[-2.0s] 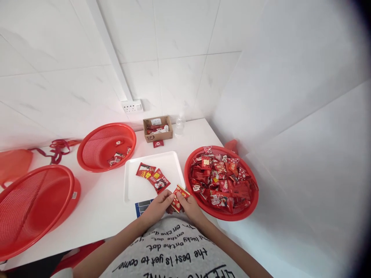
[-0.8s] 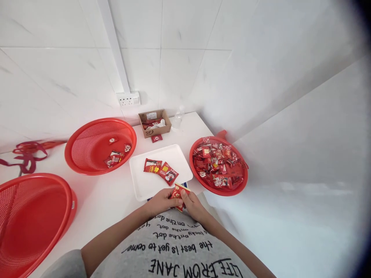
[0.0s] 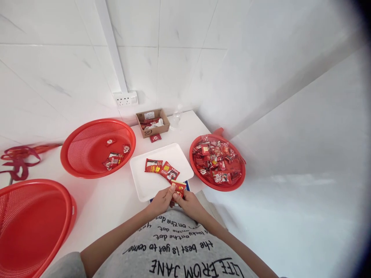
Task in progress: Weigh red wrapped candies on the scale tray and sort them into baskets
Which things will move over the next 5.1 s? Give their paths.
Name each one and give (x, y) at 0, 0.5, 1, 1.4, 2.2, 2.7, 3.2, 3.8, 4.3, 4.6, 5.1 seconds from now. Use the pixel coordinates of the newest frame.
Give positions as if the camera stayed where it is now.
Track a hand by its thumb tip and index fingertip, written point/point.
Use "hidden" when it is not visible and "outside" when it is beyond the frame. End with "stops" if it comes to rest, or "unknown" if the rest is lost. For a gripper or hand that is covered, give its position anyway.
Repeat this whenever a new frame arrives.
red candy packet with gold edges: (179, 189) (178, 190) (181, 190) (183, 190) (178, 174) (181, 169) (180, 170) (178, 175) (178, 170) (178, 174) (177, 176)
left hand: (175, 185)/(176, 199) (178, 189)/(176, 202) (181, 189)/(179, 201) (185, 189)/(182, 199) (177, 175)/(177, 181) (184, 172)/(182, 172) (183, 174)/(182, 173) (182, 179)/(181, 174) (182, 174)/(180, 175) (179, 179)/(179, 183) (179, 182)/(178, 186)
right hand: (173, 193)/(173, 202) (174, 193)/(174, 205) (176, 195)/(176, 206) (178, 195)/(181, 203) (180, 175)/(173, 175) (182, 169)/(175, 167) (182, 173)/(177, 173) (183, 179)/(180, 179) (180, 173)/(178, 176) (180, 179)/(176, 182) (180, 181)/(175, 183)

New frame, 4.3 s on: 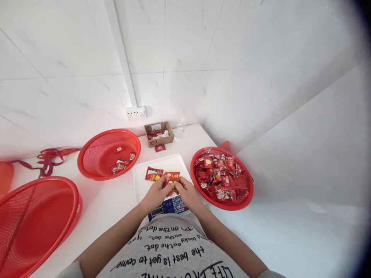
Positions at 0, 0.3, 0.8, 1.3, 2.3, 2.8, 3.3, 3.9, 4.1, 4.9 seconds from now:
red candy packet with gold edges: (172, 178) (171, 182) (171, 184) (170, 181) (169, 186) (169, 187) (170, 185) (171, 184) (171, 183) (174, 186)
left hand: (174, 182)/(174, 184) (171, 187)/(172, 191) (171, 189)/(169, 194) (169, 188)/(170, 192) (167, 192)/(169, 198) (167, 192)/(169, 198) (167, 188)/(170, 191) (168, 188)/(173, 189) (168, 188)/(173, 188) (171, 181)/(172, 186)
right hand: (174, 182)/(171, 185) (173, 187)/(169, 190) (172, 189)/(168, 191) (172, 187)/(166, 189) (170, 195)/(168, 199) (170, 195)/(167, 199) (171, 190)/(165, 187) (172, 189)/(164, 184) (172, 188)/(164, 183) (169, 189)/(163, 185)

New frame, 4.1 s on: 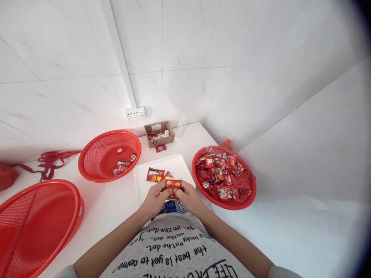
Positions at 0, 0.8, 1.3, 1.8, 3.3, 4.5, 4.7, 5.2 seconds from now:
red candy packet with gold edges: (173, 185) (176, 187) (181, 181) (180, 183) (174, 169) stops
red candy packet with yellow and white print: (168, 175) (168, 175) (168, 175) (168, 175) (168, 184) stops
left hand: (171, 189)/(175, 189) (173, 183)/(174, 187) (176, 188)/(175, 192) (171, 185)/(168, 195) (165, 193)/(165, 181) (158, 196)/(160, 191) (160, 197)/(161, 192) (160, 199)/(161, 194)
right hand: (174, 189)/(166, 185) (171, 191)/(165, 186) (178, 181)/(173, 184) (182, 176)/(185, 186) (179, 188)/(176, 179) (220, 175)/(215, 171) (222, 172)/(221, 165) (214, 166)/(209, 158)

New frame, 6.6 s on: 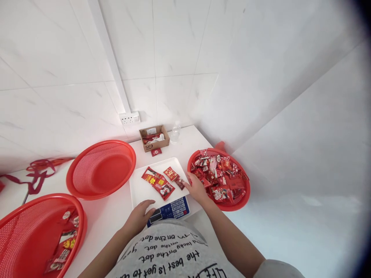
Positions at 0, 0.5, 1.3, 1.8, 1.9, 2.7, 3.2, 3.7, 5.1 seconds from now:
red candy packet with gold edges: (170, 174) (170, 174) (170, 174) (170, 174) (170, 174) (170, 174) (168, 173) (158, 182) (121, 149)
red candy packet with yellow print and pale stripe: (150, 175) (150, 175) (154, 175) (155, 180) (155, 180) (157, 179) (154, 187) (150, 195) (114, 162)
red candy packet with yellow and white print: (163, 187) (163, 187) (166, 192) (145, 183) (136, 180) (114, 170) stops
small dark red candy: (180, 182) (179, 187) (177, 187) (178, 187) (178, 187) (178, 187) (178, 187) (178, 187) (164, 189)
left hand: (153, 208)/(155, 202) (162, 191)/(157, 176) (170, 194)/(168, 178) (147, 180)/(146, 176) (137, 175)/(134, 171) (159, 179)/(155, 168) (170, 181)/(171, 174) (159, 185)/(159, 177) (166, 190)/(166, 187)
right hand: (186, 181)/(186, 171) (182, 187)/(182, 178) (182, 187)/(181, 181) (183, 186)/(181, 181) (182, 186)/(181, 181) (183, 186)/(181, 181) (183, 186)/(182, 181) (183, 186)/(182, 182) (169, 190)/(168, 190)

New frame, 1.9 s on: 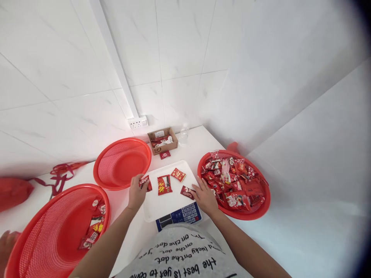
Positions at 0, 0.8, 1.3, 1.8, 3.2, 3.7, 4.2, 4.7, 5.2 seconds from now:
red candy packet with gold edges: (178, 175) (178, 175) (178, 177) (167, 186) (130, 153) stops
red candy packet with yellow print and pale stripe: (165, 185) (166, 183) (163, 191) (160, 199) (125, 166) stops
red candy packet with yellow and white print: (146, 184) (125, 173) stops
small dark red candy: (188, 192) (188, 192) (188, 192) (188, 192) (174, 193) (137, 163) (138, 155) stops
left hand: (146, 180)/(144, 176) (169, 183)/(164, 171) (180, 186)/(180, 178) (169, 190)/(169, 181) (176, 196)/(176, 192) (134, 166)/(136, 166) (152, 191)/(154, 189) (150, 204)/(153, 203) (161, 199)/(163, 198)
right hand: (193, 191)/(191, 186) (193, 191)/(191, 185) (193, 190)/(192, 185) (193, 191)/(192, 186) (179, 196)/(178, 195) (202, 193)/(202, 183) (202, 191)/(204, 183) (202, 187)/(204, 186) (215, 177)/(211, 181)

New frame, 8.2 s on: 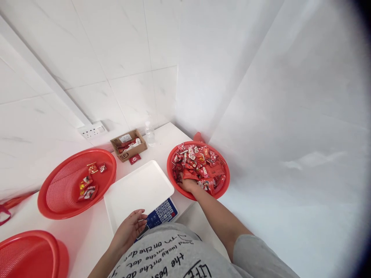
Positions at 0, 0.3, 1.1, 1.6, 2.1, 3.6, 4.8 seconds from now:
dark red wrapped candy: hidden hidden hidden hidden (163, 176) (135, 197) (133, 198)
red candy with white label: hidden hidden hidden (189, 172) (169, 179) (150, 188) (150, 188)
small bright red candy: hidden hidden hidden hidden hidden (157, 196) (140, 215)
left hand: (144, 211)/(142, 211) (143, 211)/(141, 211) (143, 211)/(142, 211) (142, 211)/(142, 212) (144, 202)/(148, 201) (141, 211)/(139, 197) (143, 209)/(143, 212)
right hand: (177, 183)/(178, 174) (177, 182)/(179, 173) (175, 181)/(178, 181) (182, 172)/(182, 171) (168, 181)/(166, 178) (154, 198)/(154, 197) (178, 185)/(175, 181)

